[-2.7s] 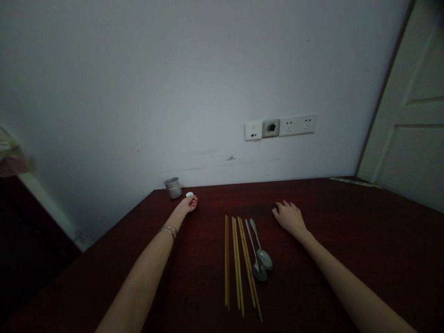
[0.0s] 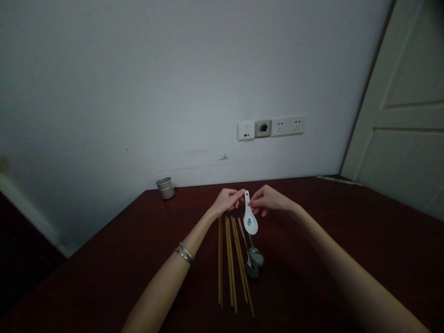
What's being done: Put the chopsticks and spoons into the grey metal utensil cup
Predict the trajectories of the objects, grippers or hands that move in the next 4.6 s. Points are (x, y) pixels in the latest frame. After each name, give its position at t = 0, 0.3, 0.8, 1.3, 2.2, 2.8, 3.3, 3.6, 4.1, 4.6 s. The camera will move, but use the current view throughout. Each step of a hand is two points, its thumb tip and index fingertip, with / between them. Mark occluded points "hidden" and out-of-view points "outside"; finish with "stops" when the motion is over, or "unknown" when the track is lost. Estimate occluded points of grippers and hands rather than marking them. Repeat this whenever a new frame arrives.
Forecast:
white ceramic soup spoon: (249, 215) (256, 224) (257, 230) stops
grey metal utensil cup: (165, 188) (165, 188) (165, 188) (165, 188) (165, 188) (165, 188) (166, 188) (166, 189) (177, 184) (236, 190)
left hand: (243, 190)/(242, 202) (212, 187)/(216, 195) (206, 193)/(210, 199) (207, 194)/(211, 199) (205, 191)/(208, 195) (163, 171)/(140, 166) unknown
right hand: (247, 205)/(250, 209) (254, 214)/(256, 217) (255, 221)/(257, 223) (255, 222)/(259, 224) (268, 207)/(272, 202) stops

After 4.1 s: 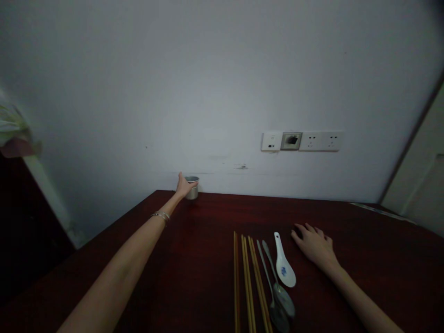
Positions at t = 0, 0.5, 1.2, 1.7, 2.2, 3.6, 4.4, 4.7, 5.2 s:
grey metal utensil cup: (191, 188) (259, 206) (270, 219) (272, 223) stops
left hand: (199, 183)/(182, 171) (262, 205)/(245, 180) (273, 221)/(254, 191) (261, 215)/(242, 190) (235, 216)/(236, 220) (239, 241)/(230, 246) (239, 240)/(232, 243) (241, 238)/(234, 238) (241, 236)/(234, 237)

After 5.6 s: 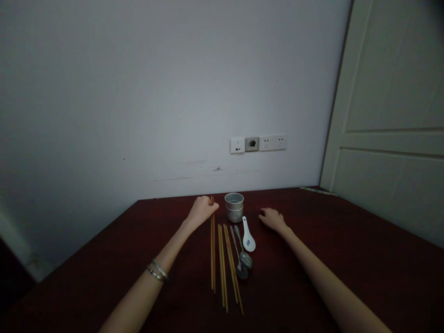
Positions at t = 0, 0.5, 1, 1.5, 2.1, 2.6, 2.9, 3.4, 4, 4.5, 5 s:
pair of reddish-brown chopsticks: (213, 242) (233, 214) (234, 209) stops
left hand: (215, 204)/(211, 213) (230, 179)/(227, 184) (232, 177)/(231, 180) (233, 178)/(234, 180) (234, 180)/(232, 180) stops
right hand: (261, 216)/(262, 210) (228, 202)/(224, 202) (228, 198)/(225, 200) (231, 199)/(226, 198) stops

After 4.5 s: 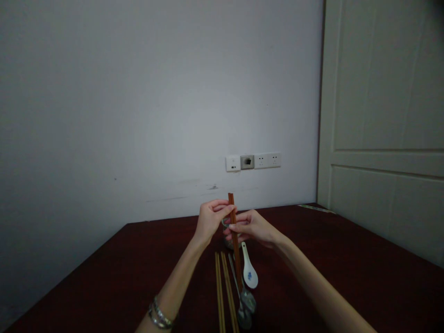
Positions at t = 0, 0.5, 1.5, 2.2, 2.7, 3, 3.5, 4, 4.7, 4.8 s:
left hand: (234, 207)/(232, 205) (235, 207)/(232, 206) (233, 206)/(231, 206) (234, 206)/(231, 205) (233, 206)/(231, 206) (234, 207)/(232, 207) (234, 207)/(231, 206) (234, 209)/(231, 205) (246, 219)/(244, 214) (246, 219)/(244, 214)
right hand: (232, 228)/(225, 227) (232, 227)/(226, 228) (232, 227)/(225, 226) (232, 228)/(225, 228) (233, 228)/(226, 228) (233, 228)/(227, 231) (231, 229)/(226, 231) (245, 206)/(239, 201) (244, 207)/(238, 205) (244, 207)/(239, 205)

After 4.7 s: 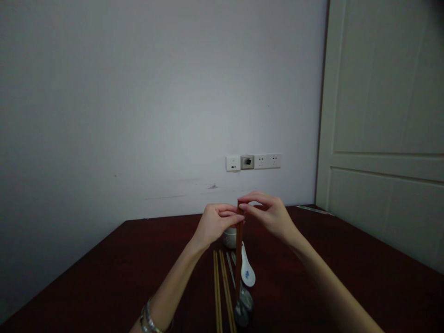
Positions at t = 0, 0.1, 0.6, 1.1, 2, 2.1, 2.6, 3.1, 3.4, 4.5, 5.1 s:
pair of reddish-brown chopsticks: (239, 250) (239, 250) (241, 250) (232, 244) (228, 241) (228, 241) (229, 243) (227, 244) (230, 209) (225, 208) (225, 211)
left hand: (245, 218)/(244, 214) (246, 218)/(244, 213) (245, 220)/(245, 215) (237, 212)/(236, 208) (230, 208)/(228, 205) (230, 208)/(228, 205) (232, 210)/(228, 207) (223, 212)/(227, 206) (206, 213)/(207, 214) (208, 231)/(208, 233) (208, 231)/(208, 233)
right hand: (244, 206)/(238, 204) (244, 206)/(239, 204) (243, 206)/(239, 207) (244, 209)/(238, 197) (228, 227)/(227, 229) (227, 227)/(228, 230) (228, 229)/(229, 231) (225, 230)/(227, 232) (229, 198)/(230, 199) (223, 202)/(224, 202) (223, 206)/(225, 207)

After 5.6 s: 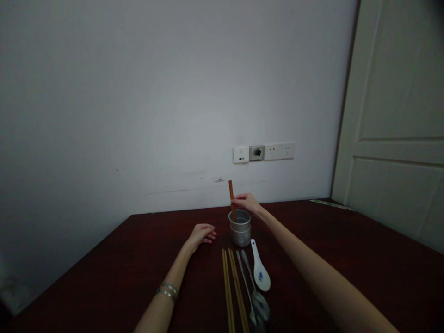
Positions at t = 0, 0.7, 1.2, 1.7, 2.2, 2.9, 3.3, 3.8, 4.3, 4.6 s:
pair of light bamboo chopsticks: (228, 296) (228, 296) (228, 296) (228, 296) (228, 296) (228, 296) (229, 302) (229, 301) (226, 289) (229, 267)
left hand: (214, 228)/(215, 229) (214, 229)/(215, 229) (214, 229)/(215, 229) (213, 230)/(215, 229) (215, 230)/(215, 232) (225, 265)/(220, 273) (229, 270)/(222, 269) (231, 267)/(225, 264) (228, 254)/(221, 254) (228, 231)/(222, 235)
right hand: (231, 201)/(233, 202) (231, 203)/(232, 202) (238, 202)/(237, 203) (269, 235)/(268, 228) (271, 240)/(269, 232) stops

